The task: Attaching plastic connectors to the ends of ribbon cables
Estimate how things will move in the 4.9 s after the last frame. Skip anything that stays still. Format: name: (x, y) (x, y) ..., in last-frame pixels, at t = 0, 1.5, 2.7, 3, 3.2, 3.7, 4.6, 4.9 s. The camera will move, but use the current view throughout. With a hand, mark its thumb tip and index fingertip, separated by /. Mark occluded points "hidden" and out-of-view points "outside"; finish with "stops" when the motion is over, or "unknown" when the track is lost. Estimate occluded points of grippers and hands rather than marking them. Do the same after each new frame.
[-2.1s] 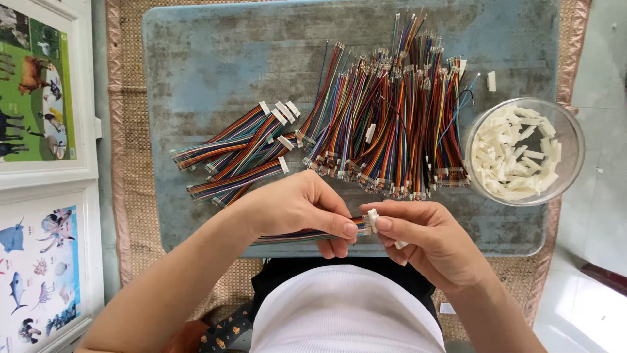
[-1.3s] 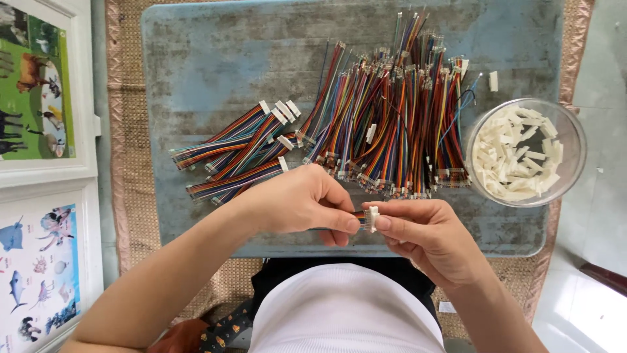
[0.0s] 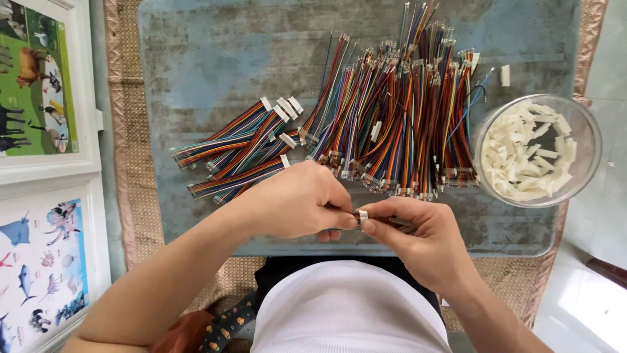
rainbow ribbon cable: (338, 211) (242, 171) stops
white plastic connector: (362, 217) (280, 143) stops
rainbow ribbon cable: hidden (354, 159) (338, 177) (338, 207) (344, 225) (347, 228) (344, 229) (341, 227)
left hand: (352, 223)/(335, 235) (341, 199)/(337, 213) (336, 132)/(352, 136) (366, 174)/(372, 182) (387, 204)/(360, 222) (382, 204)/(338, 217) (376, 212)/(380, 212) (374, 207)/(376, 206)
right hand: (364, 226)/(363, 218) (358, 192)/(344, 193) (357, 237)/(346, 243) (387, 200)/(366, 211) (389, 175)/(369, 180) (405, 173)/(372, 181) (390, 180)/(371, 184) (395, 181)/(369, 179)

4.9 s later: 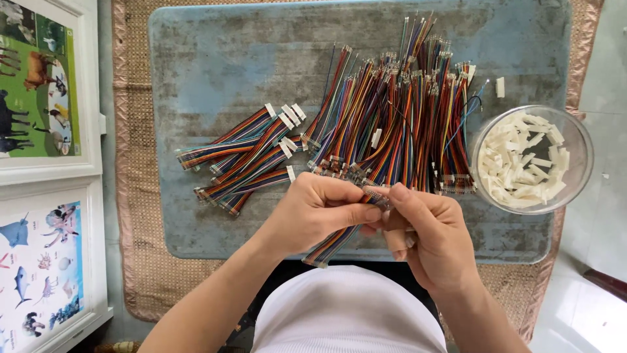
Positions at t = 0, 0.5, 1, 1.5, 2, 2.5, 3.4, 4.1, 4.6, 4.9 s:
rainbow ribbon cable: (343, 233) (343, 207) (340, 238) (336, 241) (328, 235) (337, 231) (335, 235) (301, 245) (298, 245) (303, 245)
left hand: (376, 215)/(378, 214) (374, 205)/(376, 210) (368, 213)/(372, 218) (372, 216)/(368, 227) (364, 213)/(366, 222) (341, 238)/(350, 237) (349, 247)/(359, 242) (348, 241)/(342, 250) (346, 243)/(340, 254) (346, 240)/(337, 251)
right hand: (397, 190)/(371, 188) (393, 194)/(383, 194) (388, 194)/(366, 206) (392, 191)/(366, 197) (377, 191)/(355, 202) (365, 225)/(350, 205) (367, 240)/(353, 230) (371, 233)/(355, 222) stops

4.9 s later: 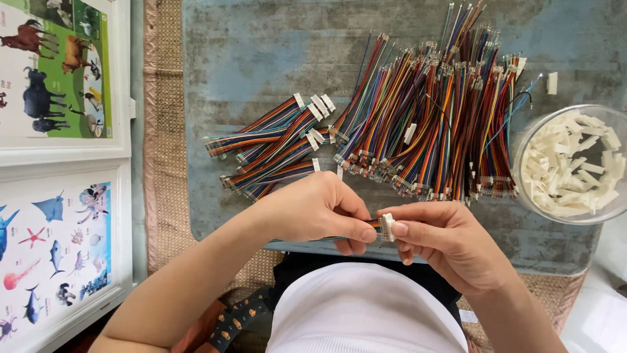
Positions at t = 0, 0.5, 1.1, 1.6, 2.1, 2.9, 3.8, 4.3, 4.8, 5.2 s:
rainbow ribbon cable: (328, 238) (323, 237) (314, 242) (349, 223) (346, 210) (316, 208) (287, 170) (275, 165) stops
white plastic connector: (388, 227) (387, 225) (378, 221) (378, 225) (386, 209) (382, 203) (324, 148) (316, 132) stops
rainbow ribbon cable: hidden hidden hidden hidden hidden hidden hidden hidden (357, 147) (336, 155)
left hand: (373, 236)/(363, 247) (372, 235)/(367, 243) (366, 233)/(362, 241) (362, 231)/(344, 248) (368, 215)/(351, 224) (363, 212)/(361, 216) (313, 162)/(307, 167) (345, 166)/(338, 166) (357, 209)/(372, 189) (361, 175)/(371, 167)
right hand: (396, 232)/(382, 217) (394, 232)/(384, 218) (381, 228)/(374, 220) (378, 232)/(377, 226) (388, 216)/(385, 206) (385, 206)/(381, 202) (392, 199)/(375, 200) (370, 196)/(357, 181) (361, 216)/(352, 224) (364, 217)/(381, 238)

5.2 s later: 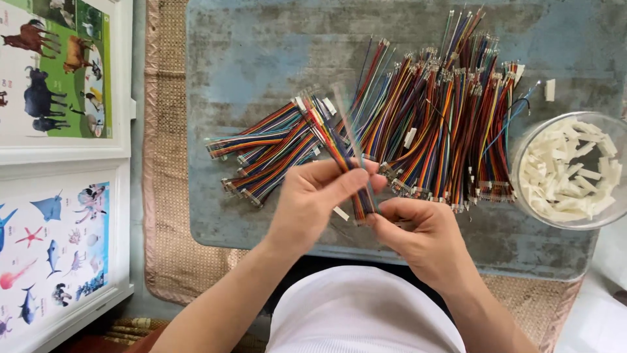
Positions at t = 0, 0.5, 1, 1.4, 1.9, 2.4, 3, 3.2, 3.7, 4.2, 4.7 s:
rainbow ribbon cable: (339, 157) (345, 184) (360, 232) (383, 194) (375, 217) (375, 238) (326, 241) (324, 239) (324, 239) (325, 232) (367, 213)
white plastic connector: hidden hidden hidden hidden (392, 205) (387, 235) (388, 228) (389, 227) (388, 226) (389, 217) (387, 217)
left hand: (364, 177)/(373, 169) (336, 132)/(356, 127) (397, 209)/(402, 215) (390, 203)/(398, 203) (372, 230)/(381, 230) (379, 248)/(382, 256) (371, 241)/(368, 252) (372, 237)/(369, 248) (373, 236)/(366, 246) (377, 230)/(366, 240) (374, 227)/(368, 237)
right hand: (366, 218)/(383, 239) (367, 246)/(352, 254) (410, 184)/(385, 188) (415, 183)/(384, 182) (393, 226)/(382, 186) (389, 237)/(379, 228) (395, 230)/(377, 215) (397, 233)/(379, 216) (396, 229)/(376, 212) (396, 224)/(383, 206) (394, 224)/(386, 213)

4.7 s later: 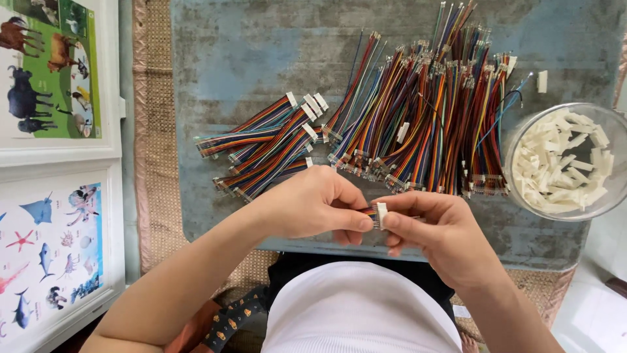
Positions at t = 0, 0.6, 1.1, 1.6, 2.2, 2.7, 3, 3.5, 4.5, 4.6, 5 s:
rainbow ribbon cable: (361, 212) (357, 218) (350, 202) (326, 201) (312, 202) (278, 147) (270, 164) stops
white plastic connector: (381, 215) (376, 219) (384, 203) (384, 203) (379, 205) (295, 128) stops
rainbow ribbon cable: hidden hidden hidden hidden hidden hidden hidden (404, 131) (352, 182) (354, 190) (354, 233)
left hand: (368, 225)/(362, 235) (357, 224)/(350, 241) (373, 208)/(350, 218) (364, 211)/(354, 219) (360, 210)/(358, 214) (292, 155)/(282, 152) (362, 149)/(346, 154) (367, 201)/(372, 175) (346, 140)/(364, 139) (352, 145)/(369, 144) (395, 209)/(396, 218)
right hand: (388, 221)/(380, 210) (377, 230)/(374, 217) (387, 211)/(384, 198) (387, 204)/(382, 199) (383, 209)/(375, 201) (380, 196)/(367, 194) (382, 195)/(368, 183) (391, 192)/(381, 187) (366, 245)/(351, 248) (360, 255)/(343, 256) (408, 181)/(384, 186)

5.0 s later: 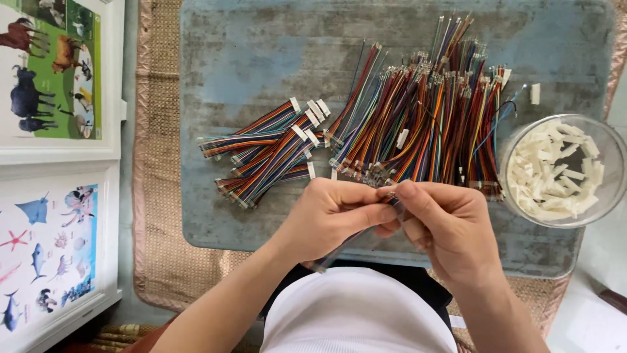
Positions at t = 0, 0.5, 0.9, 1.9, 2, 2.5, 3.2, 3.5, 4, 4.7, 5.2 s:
rainbow ribbon cable: (353, 236) (350, 238) (350, 193) (324, 240) (324, 239) (316, 238) (349, 215) (348, 229) (345, 204) (266, 164) (248, 177)
white plastic connector: hidden hidden (406, 196) (388, 231) (388, 230) (383, 232) (373, 220) (367, 229) (374, 206) (291, 149) (288, 149)
white plastic connector: (334, 213) (334, 213) (334, 213) (334, 213) (334, 213) (334, 213) (334, 213) (334, 213) (334, 213) (334, 213) (354, 213)
left hand: (393, 213)/(394, 222) (390, 211)/(396, 215) (369, 201)/(379, 201) (370, 242)/(361, 254) (370, 241)/(361, 253) (367, 240)/(354, 251) (362, 233)/(355, 244) (353, 236)/(337, 253) (361, 213)/(352, 225) (285, 161)/(286, 159) (364, 171)/(352, 156)
right hand: (406, 187)/(382, 191) (404, 184)/(381, 205) (409, 205)/(406, 158) (394, 235)/(382, 223) (393, 235)/(381, 222) (391, 236)/(377, 225) (376, 229)/(371, 220) (369, 236)/(364, 231) (377, 208)/(376, 199) (334, 226)/(338, 208) (348, 221)/(354, 204)

